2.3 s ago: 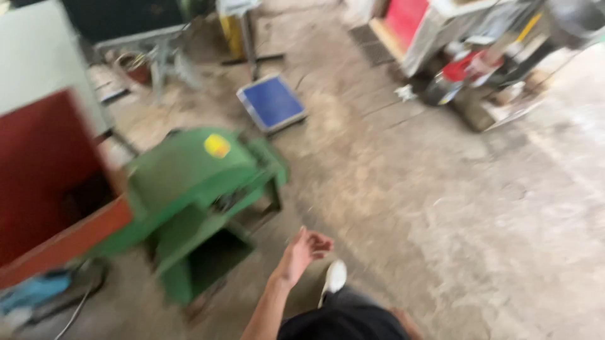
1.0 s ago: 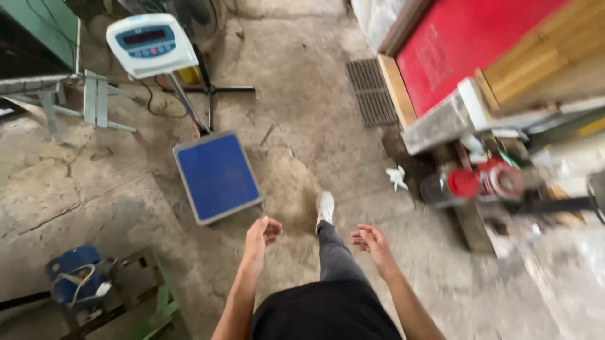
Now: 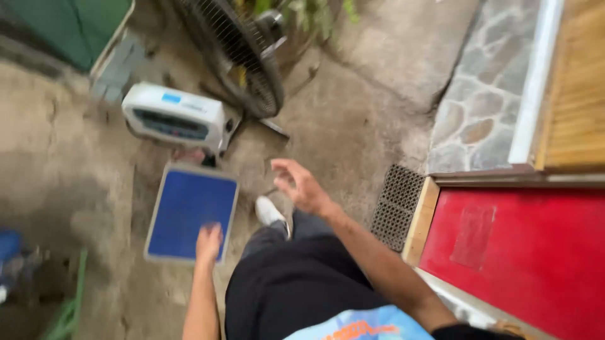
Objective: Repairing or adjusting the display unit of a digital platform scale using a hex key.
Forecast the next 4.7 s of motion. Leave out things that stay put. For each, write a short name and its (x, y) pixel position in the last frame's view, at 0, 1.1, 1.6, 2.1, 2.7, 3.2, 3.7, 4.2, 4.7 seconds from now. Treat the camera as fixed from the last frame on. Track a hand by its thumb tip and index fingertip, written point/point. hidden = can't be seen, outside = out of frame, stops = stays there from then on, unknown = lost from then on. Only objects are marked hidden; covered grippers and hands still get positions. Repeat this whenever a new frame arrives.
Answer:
black power cord with plug: hidden (131, 61) (131, 61) (131, 61) (96, 104) (60, 149) (80, 330) (211, 142) (218, 77)
left hand: (217, 224)/(215, 224) (161, 136)/(164, 139) (175, 154)/(168, 153) (99, 74)/(89, 71) (124, 78)/(121, 84) (92, 164)/(96, 163) (127, 320)/(134, 315) (229, 172)/(225, 170) (229, 162)/(223, 157)
right hand: (277, 182)/(274, 164) (211, 95)/(199, 86) (203, 83)/(194, 71) (179, 75)/(176, 62) (185, 75)/(178, 63) (196, 75)/(184, 61) (216, 111)/(199, 101) (211, 147)/(199, 143) (210, 77)/(203, 71)

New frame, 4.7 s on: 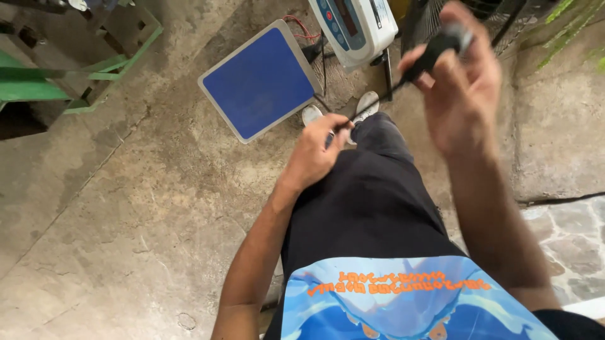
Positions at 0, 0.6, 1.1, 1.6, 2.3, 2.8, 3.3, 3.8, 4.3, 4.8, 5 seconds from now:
black power cord with plug: (444, 45) outside outside outside outside outside (289, 66) (302, 75) (303, 32) (326, 41) (345, 51)
left hand: (347, 131)/(347, 121) (339, 31)/(345, 22) (311, 76)/(308, 59) (247, 87)/(276, 79) (241, 92)/(266, 78) (265, 89)/(277, 85) (286, 99)/(287, 97) (304, 89)/(307, 90) (302, 50)/(303, 50) (319, 67)/(321, 63) (327, 71)/(328, 65)
right hand: (448, 52)/(443, 28) outside (460, 2)/outside (341, 65)/(390, 1) (281, 61)/(275, 20) (305, 65)/(310, 41) (296, 95)/(296, 89) (308, 87)/(309, 86) (308, 53)/(308, 50) (336, 64)/(331, 61) (338, 67)/(333, 73)

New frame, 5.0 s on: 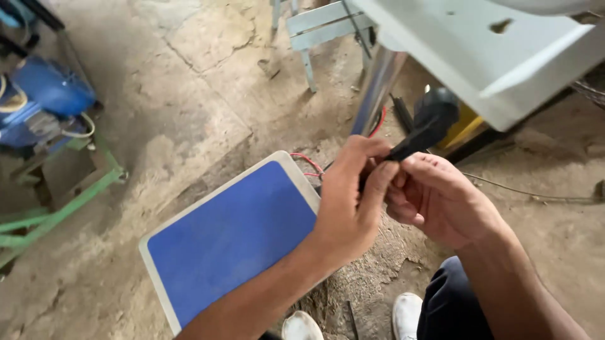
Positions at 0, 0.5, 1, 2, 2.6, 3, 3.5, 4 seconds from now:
black power cord with plug: (431, 118) (381, 103) (405, 129) (395, 121) (403, 123) (402, 114) (417, 125) (399, 139)
left hand: (389, 165)/(389, 156) (363, 157)/(363, 156) (366, 170)/(369, 160) (367, 170)/(371, 174) (363, 171)/(365, 162) (365, 166)/(368, 158) (390, 173)/(392, 173) (385, 197)/(389, 191)
right hand: (415, 163)/(400, 182) (387, 152)/(398, 152) (422, 156)/(391, 179) (391, 164)/(396, 163) (377, 178)/(379, 171) (386, 162)/(386, 151) (403, 158)/(414, 151) (398, 176)/(403, 166)

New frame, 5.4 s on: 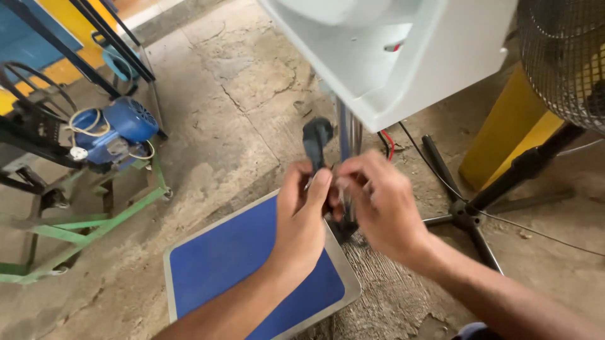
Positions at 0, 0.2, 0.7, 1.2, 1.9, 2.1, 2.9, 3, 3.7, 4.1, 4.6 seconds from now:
black power cord with plug: (317, 137) (309, 111) (283, 69) (316, 47) (336, 129) stops
left hand: (323, 176)/(324, 176) (323, 145)/(326, 147) (297, 99)/(300, 110) (317, 61)/(323, 72) (345, 50)/(355, 45) (349, 49)/(358, 42) (352, 53)/(357, 42) (351, 54)/(356, 43) (349, 53)/(355, 46) (353, 57)/(356, 48) (352, 51)/(361, 40)
right hand: (345, 179)/(347, 175) (348, 136)/(351, 137) (396, 58)/(385, 66) (420, 21)/(392, 27) (422, 42)/(399, 44) (433, 88)/(414, 86) (422, 42)/(402, 39) (423, 41)/(403, 37) (377, 99)/(397, 60) (392, 113)/(381, 96) (397, 107)/(393, 90)

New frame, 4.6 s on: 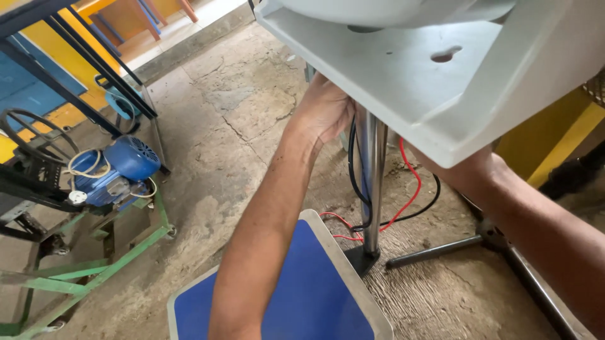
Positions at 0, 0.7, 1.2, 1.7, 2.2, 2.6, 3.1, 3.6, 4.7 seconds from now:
black power cord with plug: (352, 156) (351, 149) (346, 144) (351, 141) (351, 137) (336, 146) (296, 141) (326, 141) hidden
left hand: (364, 70)/(371, 59) (370, 65)/(374, 62) (363, 69)/(366, 63) (368, 64)/(370, 55) (368, 62)/(372, 57) (353, 75)/(362, 75) (289, 189)/(297, 179) (310, 209)/(313, 199) (319, 203)/(324, 214)
right hand: (413, 123)/(408, 106) (407, 89)/(406, 73) (420, 96)/(423, 78) (410, 103)/(403, 106) (432, 91)/(419, 93) (450, 99)/(444, 96) (328, 211)/(330, 170) (337, 193)/(343, 180) (403, 213)/(408, 216)

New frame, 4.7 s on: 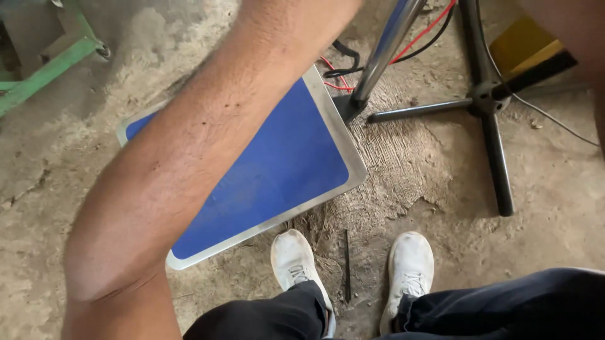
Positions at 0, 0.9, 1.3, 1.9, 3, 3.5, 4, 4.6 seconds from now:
digital platform scale with blue plate: (260, 165) (260, 165) (260, 165) (260, 165) (222, 154) (201, 123) (194, 122) (201, 125)
black power cord with plug: hidden outside outside (231, 84) hidden (102, 152) (113, 147) (161, 100)
left hand: outside outside outside (205, 101)/(209, 109) unknown
right hand: (480, 6)/(483, 14) outside outside outside (373, 43)/(384, 49) (328, 85)/(332, 88) (333, 76)/(336, 82) (305, 69)/(318, 79)

